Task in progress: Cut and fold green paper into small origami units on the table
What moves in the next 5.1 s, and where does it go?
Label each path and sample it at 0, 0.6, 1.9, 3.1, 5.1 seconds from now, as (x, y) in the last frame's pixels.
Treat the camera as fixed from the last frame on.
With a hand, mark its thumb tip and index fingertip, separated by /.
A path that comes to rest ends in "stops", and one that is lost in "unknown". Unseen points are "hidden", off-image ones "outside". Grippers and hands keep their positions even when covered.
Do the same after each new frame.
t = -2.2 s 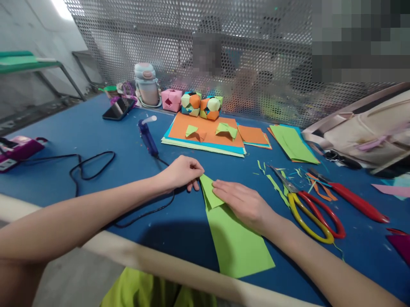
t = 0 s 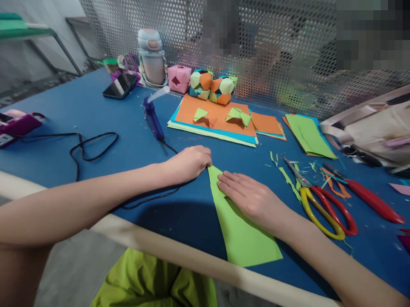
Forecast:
folded light green paper: (241, 229) (241, 228) (235, 212) (231, 213) (239, 217)
left hand: (206, 162)/(209, 170) (217, 200)/(207, 180) (218, 201)/(205, 176) (223, 209)/(232, 186) unknown
right hand: (231, 193)/(217, 185) (233, 195)/(218, 184) (231, 227)/(249, 191) (221, 217)/(235, 186) (267, 255)/(258, 226)

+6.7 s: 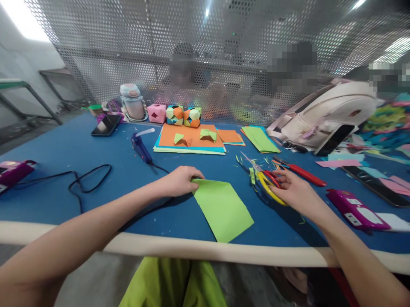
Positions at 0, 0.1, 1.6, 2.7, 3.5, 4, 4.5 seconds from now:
folded light green paper: (222, 208) (223, 206) (204, 149) (225, 144) (216, 202) (214, 177) (211, 177)
left hand: (195, 185)/(204, 182) (196, 180)/(199, 181) (203, 170)/(201, 175) (195, 158)/(196, 158) (194, 193)/(196, 197) (196, 189)/(190, 196) (191, 190)/(191, 194)
right hand: (267, 186)/(269, 173) (264, 183)/(268, 170) (261, 183)/(255, 174) (224, 164)/(222, 170) (230, 197)/(223, 198) (226, 189)/(232, 201) (225, 188)/(231, 198)

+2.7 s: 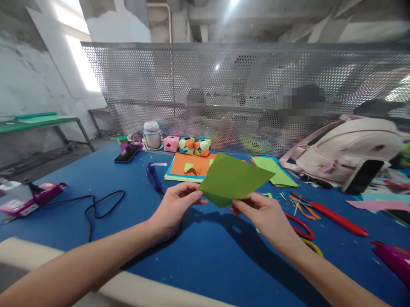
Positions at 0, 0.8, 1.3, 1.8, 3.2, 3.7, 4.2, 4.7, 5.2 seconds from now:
folded light green paper: (233, 179) (226, 244) (223, 212) (220, 212) (222, 215) (222, 213) (221, 218) (209, 219) (202, 230)
left hand: (204, 192)/(205, 191) (202, 229)/(204, 234) (204, 224)/(197, 232) (199, 225)/(199, 229) (203, 225)/(212, 226) (199, 221)/(214, 211) (206, 214)/(209, 217) (208, 212)/(207, 208) (207, 208)/(205, 213)
right hand: (233, 201)/(232, 206) (242, 240)/(234, 240) (237, 229)/(245, 245) (236, 226)/(244, 241) (235, 237)/(232, 238) (239, 232)/(235, 237) (235, 242)/(232, 224) (225, 213)/(228, 221) (218, 222)/(222, 234)

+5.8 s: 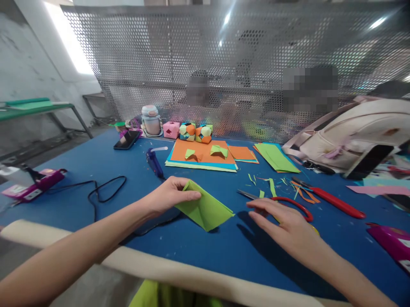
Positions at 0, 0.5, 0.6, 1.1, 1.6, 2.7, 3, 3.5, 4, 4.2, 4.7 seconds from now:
folded light green paper: (204, 206) (210, 211) (209, 211) (209, 216) (200, 204) (205, 208) (205, 203) (196, 197) (196, 191) (196, 191) (192, 194)
scissors with red and yellow handles: (279, 206) (279, 209) (279, 211) (281, 230) (283, 263) (234, 204) (241, 202) (247, 211) (254, 221) (258, 225) (253, 223)
left hand: (203, 196)/(201, 198) (202, 203)/(203, 202) (202, 205)/(205, 204) (200, 210)/(205, 207) (197, 189)/(196, 181) (206, 192)/(204, 197) (198, 187)/(197, 191) (184, 184)/(188, 182) (183, 181)/(188, 180) (185, 181)/(185, 181) (187, 183)/(184, 163)
right hand: (253, 213)/(247, 208) (291, 222)/(281, 211) (292, 217)/(282, 212) (284, 242)/(268, 208) outside/(260, 266) (216, 209)/(225, 192) (226, 205)/(227, 190) unknown

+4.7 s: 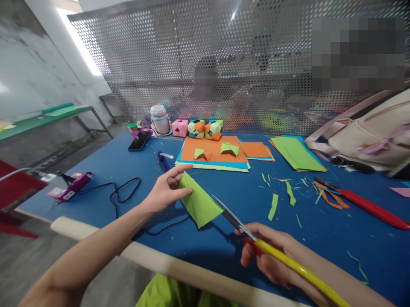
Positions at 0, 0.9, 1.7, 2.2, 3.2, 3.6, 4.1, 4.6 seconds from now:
folded light green paper: (199, 202) (202, 202) (203, 205) (204, 207) (205, 210) (205, 211) (204, 214) (200, 213)
scissors with red and yellow handles: (258, 244) (258, 250) (257, 251) (254, 249) (244, 239) (242, 236) (236, 232) (232, 222)
left hand: (193, 191)/(191, 169) (193, 197)/(194, 198) (191, 201)/(195, 200) (191, 203)/(197, 201) (192, 201)/(195, 202) (192, 202)/(195, 203) (193, 204)/(196, 205) (192, 204)/(195, 202)
right hand: (256, 261)/(232, 237) (247, 265)/(237, 237) (246, 264)/(236, 236) (245, 258)/(235, 231) (235, 253)/(229, 231) (231, 249)/(226, 229) (224, 245)/(221, 228) (221, 236)/(222, 217)

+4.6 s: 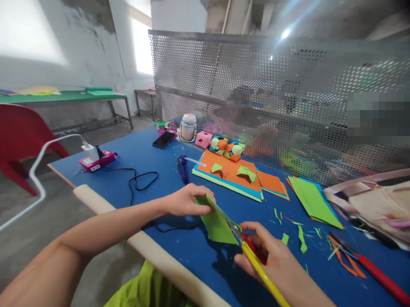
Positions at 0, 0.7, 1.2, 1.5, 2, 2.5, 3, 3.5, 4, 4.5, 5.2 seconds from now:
folded light green paper: (217, 223) (215, 225) (215, 229) (221, 222) (221, 229) (230, 220) (229, 209) (237, 208) (248, 214) (250, 226) (238, 202)
scissors with red and yellow handles: (246, 244) (246, 242) (248, 241) (263, 229) (265, 228) (278, 218) (301, 217) (282, 217) (271, 225) (283, 223) (271, 226)
square green paper piece: hidden hidden hidden hidden (242, 243) (252, 230) (271, 223) (291, 219) stops
left hand: (212, 212)/(214, 211) (214, 213)/(214, 209) (214, 217)/(216, 214) (217, 212)/(216, 209) (227, 215)/(221, 209) (224, 207)/(224, 196) (219, 195)/(216, 192) (222, 196)/(218, 195) (234, 209)/(228, 206) (244, 225)/(247, 227) (235, 212)/(238, 208)
right hand: (233, 253)/(235, 235) (237, 244)/(234, 243) (242, 244)/(240, 243) (249, 230)/(257, 215) (245, 227)/(253, 215) (261, 217)/(271, 210) (292, 218)/(298, 209) (268, 214)/(273, 205) (253, 227)/(262, 212) (267, 218)/(274, 209) (255, 226)/(265, 212)

